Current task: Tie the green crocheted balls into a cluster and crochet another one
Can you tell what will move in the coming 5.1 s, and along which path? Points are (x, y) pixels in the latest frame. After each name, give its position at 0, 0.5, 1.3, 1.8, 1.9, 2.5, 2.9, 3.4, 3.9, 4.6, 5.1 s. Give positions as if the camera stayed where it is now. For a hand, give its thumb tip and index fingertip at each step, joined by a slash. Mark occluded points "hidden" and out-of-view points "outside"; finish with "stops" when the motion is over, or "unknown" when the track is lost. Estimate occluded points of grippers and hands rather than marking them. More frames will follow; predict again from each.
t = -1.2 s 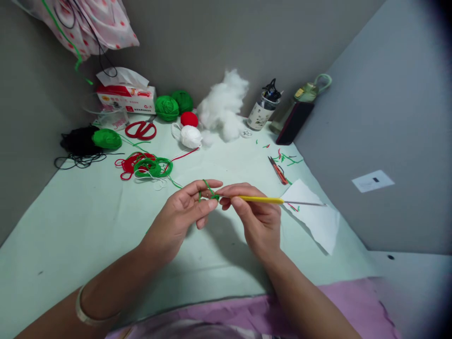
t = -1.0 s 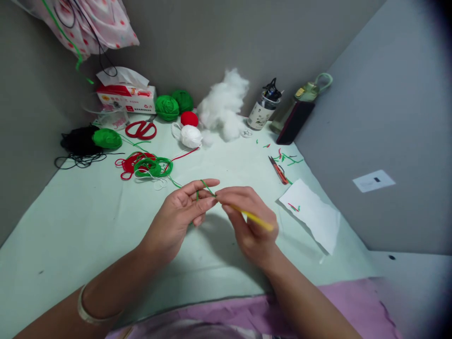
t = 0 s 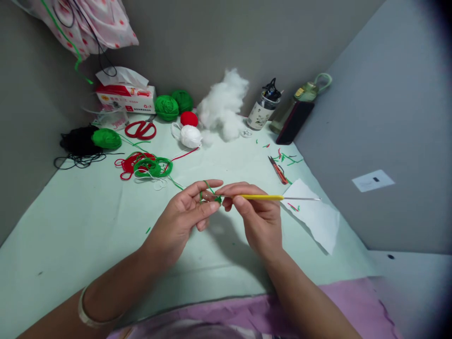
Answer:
yellow-handled crochet hook: (260, 197) (262, 193) (254, 194) (257, 208) (271, 189) (262, 218) (269, 192) (267, 189) (269, 194) (261, 200) (246, 231)
green yarn crochet piece: (218, 200) (218, 198) (217, 198) (217, 195) (214, 192) (216, 198) (216, 197) (213, 196) (217, 200) (218, 199) (216, 196)
left hand: (224, 201)/(224, 184) (221, 196)/(222, 185) (222, 198)/(223, 184) (218, 195)/(222, 184) (216, 194)/(220, 184) (218, 195)/(217, 182) (220, 195)/(221, 181) (216, 196)/(221, 183) (218, 196)/(220, 185) stops
right hand: (234, 197)/(225, 195) (239, 192)/(228, 193) (234, 192)/(225, 191) (234, 200)/(223, 194) (246, 188)/(236, 189) (230, 208)/(217, 202) (241, 196)/(228, 194) (244, 190)/(234, 191) (241, 197)/(229, 196) (233, 197)/(222, 196) (228, 210)/(214, 202)

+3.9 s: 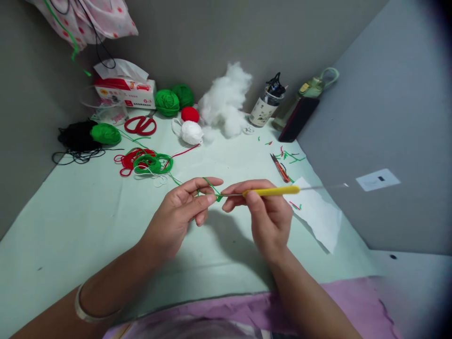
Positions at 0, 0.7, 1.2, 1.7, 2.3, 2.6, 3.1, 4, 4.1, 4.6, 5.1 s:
yellow-handled crochet hook: (273, 192) (264, 198) (248, 230) (273, 187) (263, 192) (267, 183) (281, 199) (247, 240) (275, 205) (282, 192) (272, 188)
right hand: (244, 195)/(231, 193) (235, 195)/(224, 193) (230, 207)/(215, 199) (254, 184)/(244, 186) (240, 190)/(231, 192) (246, 188)/(234, 192) (247, 197)/(235, 194) (230, 210)/(216, 203) (244, 199)/(230, 195) (252, 191)/(242, 190) (247, 193)/(234, 193)

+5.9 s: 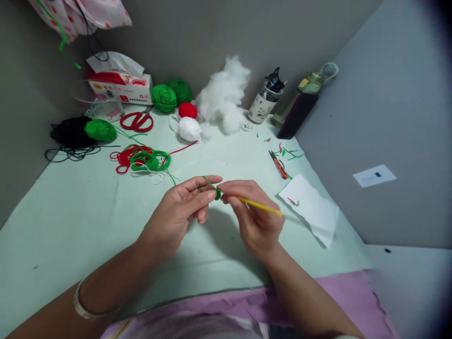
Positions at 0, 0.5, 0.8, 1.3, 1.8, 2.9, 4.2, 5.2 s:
yellow-handled crochet hook: (260, 205) (274, 182) (251, 190) (251, 186) (249, 189) (249, 196) (255, 198) (258, 193)
green yarn crochet piece: (218, 194) (215, 191) (221, 197) (225, 195) (221, 198) (223, 207) (224, 196) (220, 193)
left hand: (221, 190)/(223, 181) (216, 190)/(223, 181) (224, 195)/(224, 181) (221, 192)/(224, 181) (219, 192)/(221, 178) (222, 204)/(225, 184) (220, 194)/(219, 176) (222, 193)/(220, 172)
right hand: (229, 200)/(216, 193) (254, 180)/(242, 184) (224, 194)/(221, 190) (225, 191)/(230, 184) (221, 196)/(226, 188) (222, 203)/(227, 198) (224, 191)/(230, 186) (231, 189)/(225, 185)

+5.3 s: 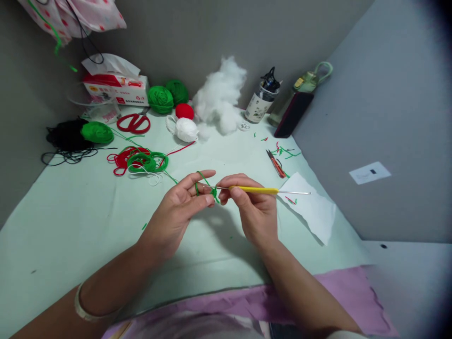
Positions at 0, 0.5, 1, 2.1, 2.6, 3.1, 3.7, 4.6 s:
yellow-handled crochet hook: (255, 190) (267, 188) (266, 203) (265, 190) (259, 184) (230, 233) (237, 227) (233, 235)
right hand: (230, 188)/(221, 186) (241, 189)/(226, 193) (234, 200)/(220, 197) (236, 189)/(225, 188) (237, 183)/(226, 188) (221, 204)/(206, 199) (222, 201)/(207, 195) (219, 208)/(205, 202)

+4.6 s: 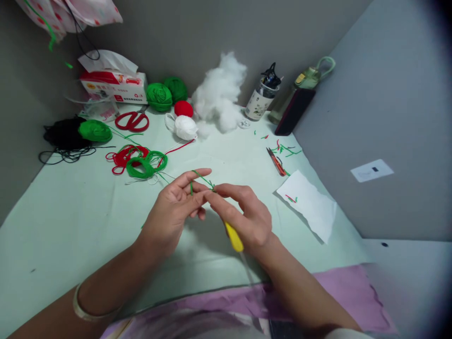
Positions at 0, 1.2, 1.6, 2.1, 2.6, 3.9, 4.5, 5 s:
yellow-handled crochet hook: (233, 234) (268, 185) (271, 188) (267, 188) (267, 189) (271, 201) (267, 184) (228, 236)
right hand: (219, 207)/(204, 201) (242, 183)/(231, 184) (244, 184)/(233, 187) (240, 186)/(229, 188) (240, 187)/(230, 187) (238, 194)/(227, 191) (243, 186)/(229, 188) (217, 209)/(199, 208)

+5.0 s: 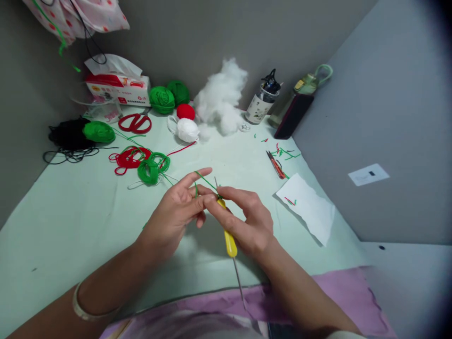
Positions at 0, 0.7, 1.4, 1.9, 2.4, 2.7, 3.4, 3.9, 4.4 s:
yellow-handled crochet hook: (229, 236) (233, 234) (275, 190) (270, 191) (269, 191) (267, 195) (268, 194) (262, 195) (234, 235)
green yarn crochet piece: (218, 196) (216, 194) (210, 188) (211, 190) (212, 191) (213, 191) (214, 192) (217, 195) (218, 194)
left hand: (222, 194)/(214, 170) (222, 193)/(218, 174) (212, 186)/(212, 180) (213, 188)/(213, 184) (214, 188)/(213, 187) (215, 189)/(214, 187) (216, 191)/(210, 189) (221, 195)/(214, 179) (223, 195)/(220, 181)
right hand: (219, 210)/(201, 209) (222, 207)/(208, 199) (249, 185)/(240, 183) (244, 188)/(236, 186) (242, 188)/(234, 187) (239, 190)/(229, 189) (241, 190)/(231, 191) (236, 192)/(228, 191) (220, 207)/(208, 199)

